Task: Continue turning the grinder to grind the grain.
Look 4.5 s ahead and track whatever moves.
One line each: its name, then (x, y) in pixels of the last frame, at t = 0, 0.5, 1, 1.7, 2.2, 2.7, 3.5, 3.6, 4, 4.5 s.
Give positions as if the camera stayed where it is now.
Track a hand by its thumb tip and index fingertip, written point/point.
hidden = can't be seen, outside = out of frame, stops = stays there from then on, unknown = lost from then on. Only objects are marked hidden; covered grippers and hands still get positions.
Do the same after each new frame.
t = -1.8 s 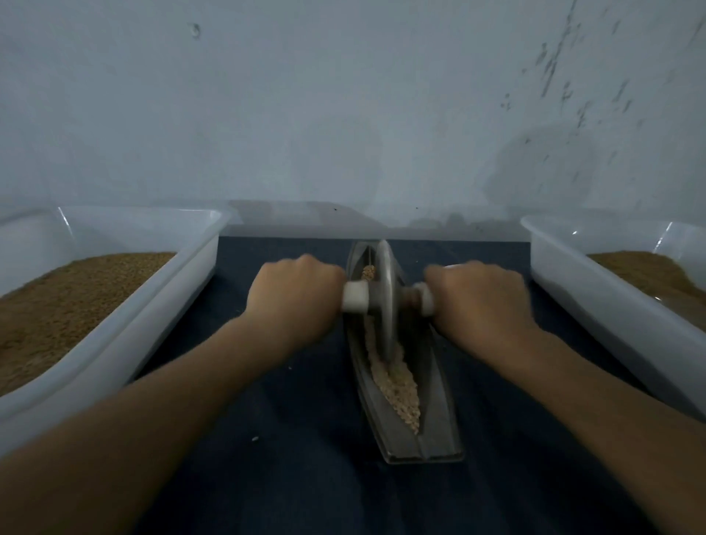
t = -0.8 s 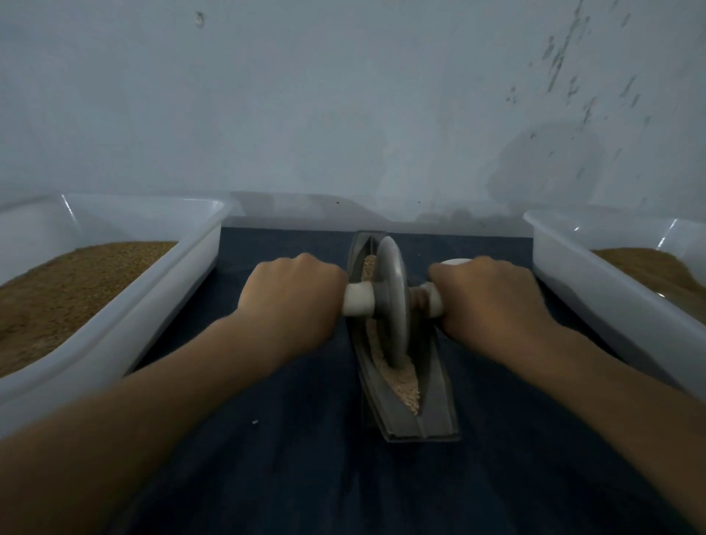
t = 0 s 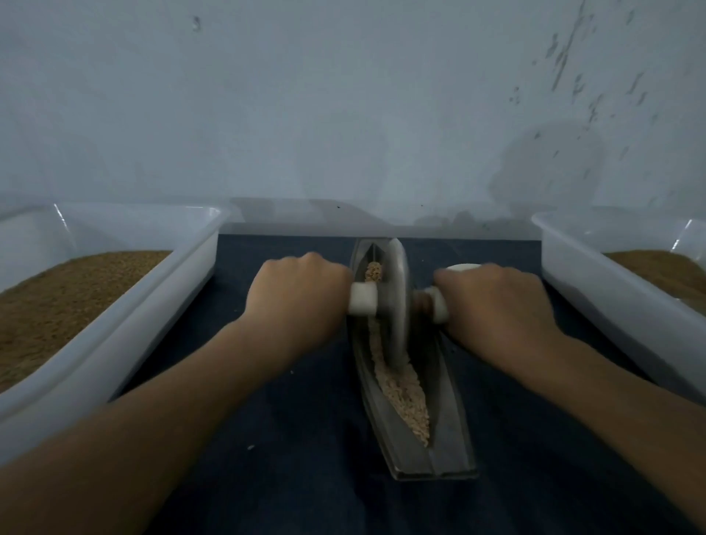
metal grinding wheel with white handles: (397, 302) (401, 321) (401, 316) (405, 323) (407, 330) (389, 300) (397, 315) (390, 286) (402, 327) (401, 322)
left hand: (328, 305)/(326, 295) (324, 324)/(325, 306) (331, 323)/(329, 309) (313, 333)/(318, 317) (314, 339)/(317, 321) (325, 310)/(323, 303) (317, 318)/(320, 307) (327, 287)/(324, 284) (308, 338)/(312, 321) (319, 335)/(322, 316)
right hand: (446, 309)/(452, 302) (458, 326)/(466, 313) (455, 325)/(468, 316) (469, 328)/(478, 318) (473, 334)/(484, 324) (444, 306)/(453, 299) (453, 311)/(459, 302) (437, 289)/(440, 282) (467, 333)/(478, 322) (463, 327)/(477, 318)

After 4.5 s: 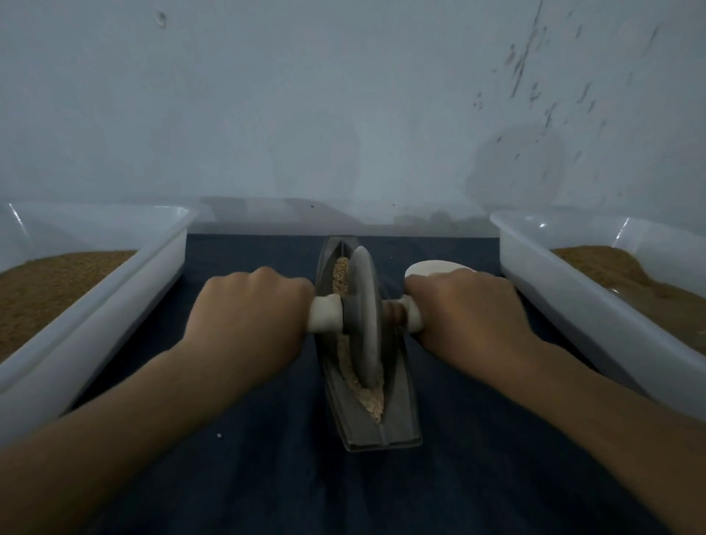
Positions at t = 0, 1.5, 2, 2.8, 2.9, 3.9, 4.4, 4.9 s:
metal grinding wheel with white handles: (364, 315) (345, 266) (361, 296) (344, 264) (347, 280) (359, 289) (367, 323) (367, 328)
left hand: (287, 330)/(287, 312) (300, 269)/(294, 264) (298, 294)/(296, 286) (300, 271)/(297, 267) (297, 285)/(292, 279) (298, 289)/(294, 285) (287, 327)/(286, 317) (281, 344)/(278, 324)
right hand: (423, 319)/(432, 310) (391, 267)/(393, 262) (406, 296)/(411, 290) (388, 265)/(388, 260) (394, 277)/(393, 272) (409, 292)/(412, 289) (439, 322)/(437, 312) (445, 329)/(446, 318)

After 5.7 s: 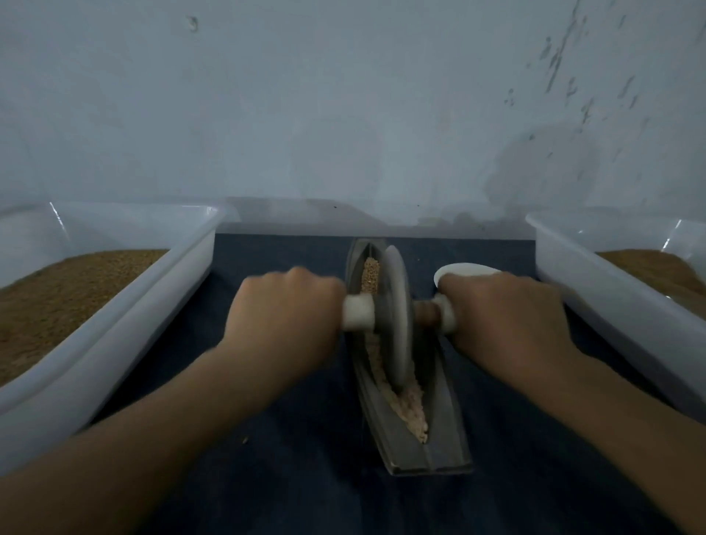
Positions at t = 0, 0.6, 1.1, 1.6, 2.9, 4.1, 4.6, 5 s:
metal grinding wheel with white handles: (395, 314) (393, 319) (405, 332) (397, 324) (401, 334) (401, 333) (379, 269) (379, 280)
left hand: (320, 322)/(316, 314) (322, 326)/(316, 320) (315, 339)/(318, 324) (317, 338)/(316, 326) (310, 343)/(315, 324) (309, 340)/(311, 324) (324, 271)/(322, 268) (329, 289)/(320, 285)
right hand: (462, 326)/(468, 313) (463, 323)/(466, 314) (476, 340)/(486, 327) (467, 330)/(476, 318) (475, 342)/(481, 323) (480, 346)/(484, 324) (422, 273)/(435, 264) (429, 282)/(434, 264)

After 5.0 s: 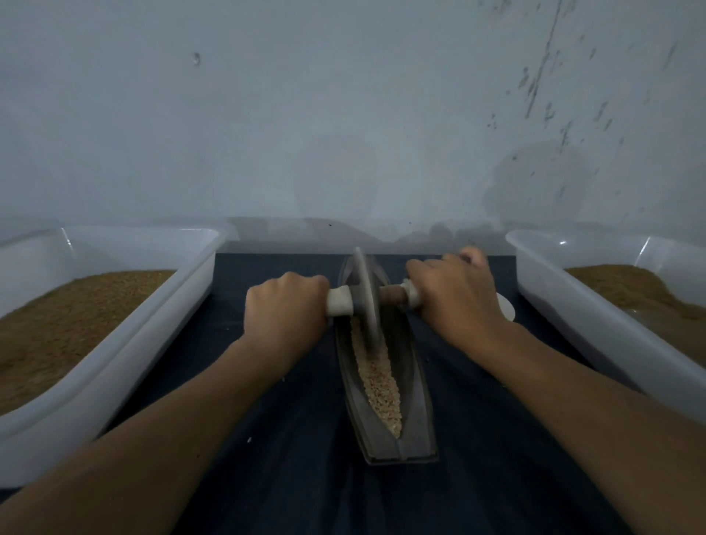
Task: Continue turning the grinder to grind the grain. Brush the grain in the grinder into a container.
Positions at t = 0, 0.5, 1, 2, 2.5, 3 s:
metal grinding wheel with white handles: (367, 298) (276, 271) (262, 298) (274, 312) stops
boat-shaped metal grinder trough: (382, 366) (382, 366) (375, 352) (381, 356) (389, 363) (412, 392)
left hand: (321, 306)/(313, 303) (272, 323)/(259, 317) (257, 328)/(250, 339) (278, 341)/(250, 339) (277, 346)/(246, 334) (279, 355)/(244, 318)
right hand: (415, 299)/(418, 282) (385, 318)/(410, 283) (388, 355)/(374, 355) (391, 353)/(378, 365) (399, 357)/(391, 370) (423, 381)/(418, 396)

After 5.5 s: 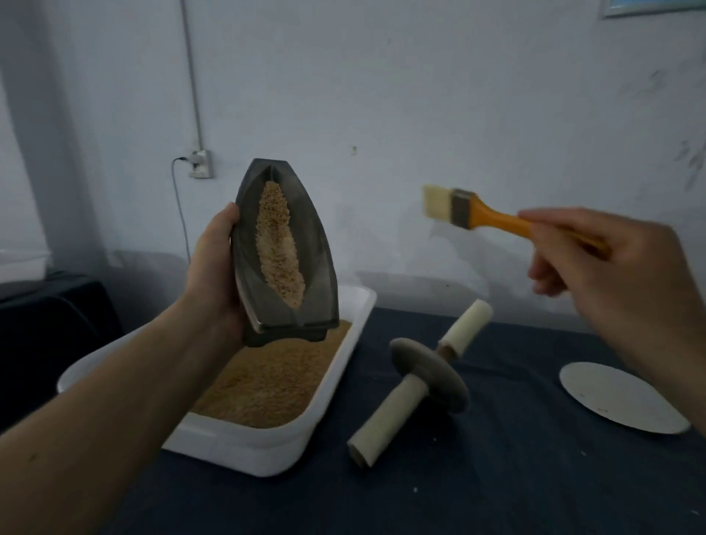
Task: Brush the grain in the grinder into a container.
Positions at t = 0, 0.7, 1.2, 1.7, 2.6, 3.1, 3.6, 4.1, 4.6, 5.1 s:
boat-shaped metal grinder trough: (284, 249) (233, 293) (229, 292) (233, 289) (224, 278) (230, 268) (232, 253) (232, 252) (230, 247) (236, 243)
orange-handled brush: (507, 223) (222, 216) (235, 291) (237, 259) (235, 321) (249, 322) (244, 323) (250, 316) (268, 362) (265, 351)
left hand: (233, 211)/(269, 221) (192, 248)/(240, 260) (196, 251)/(241, 264) (198, 246)/(242, 260) (190, 235)/(237, 255) (195, 232)/(230, 248) (201, 226)/(213, 227) (205, 227)/(213, 224) stops
right hand: (521, 223)/(501, 212) (236, 219)/(239, 231) (240, 278)/(238, 296) (237, 253)/(234, 268) (240, 305)/(255, 327) (256, 312)/(257, 329) (256, 324)/(253, 335) (289, 323)/(256, 324) (319, 370)/(291, 378) (309, 371)/(284, 373)

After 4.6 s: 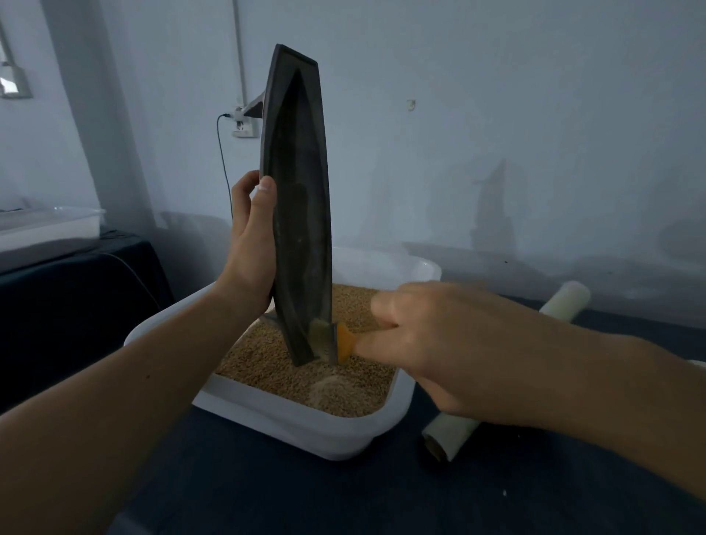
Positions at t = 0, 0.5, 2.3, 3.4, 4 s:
boat-shaped metal grinder trough: (298, 207) (304, 204) (502, 221) (670, 494) (673, 496)
orange-handled brush: (351, 343) (349, 329) outside outside outside
left hand: (270, 179)/(276, 176) (274, 179)/(280, 176) (485, 135)/(530, 173) (623, 415)/(617, 431) (656, 438)/(645, 451)
right hand: (408, 355)/(374, 361) (398, 356)/(366, 356) outside outside outside

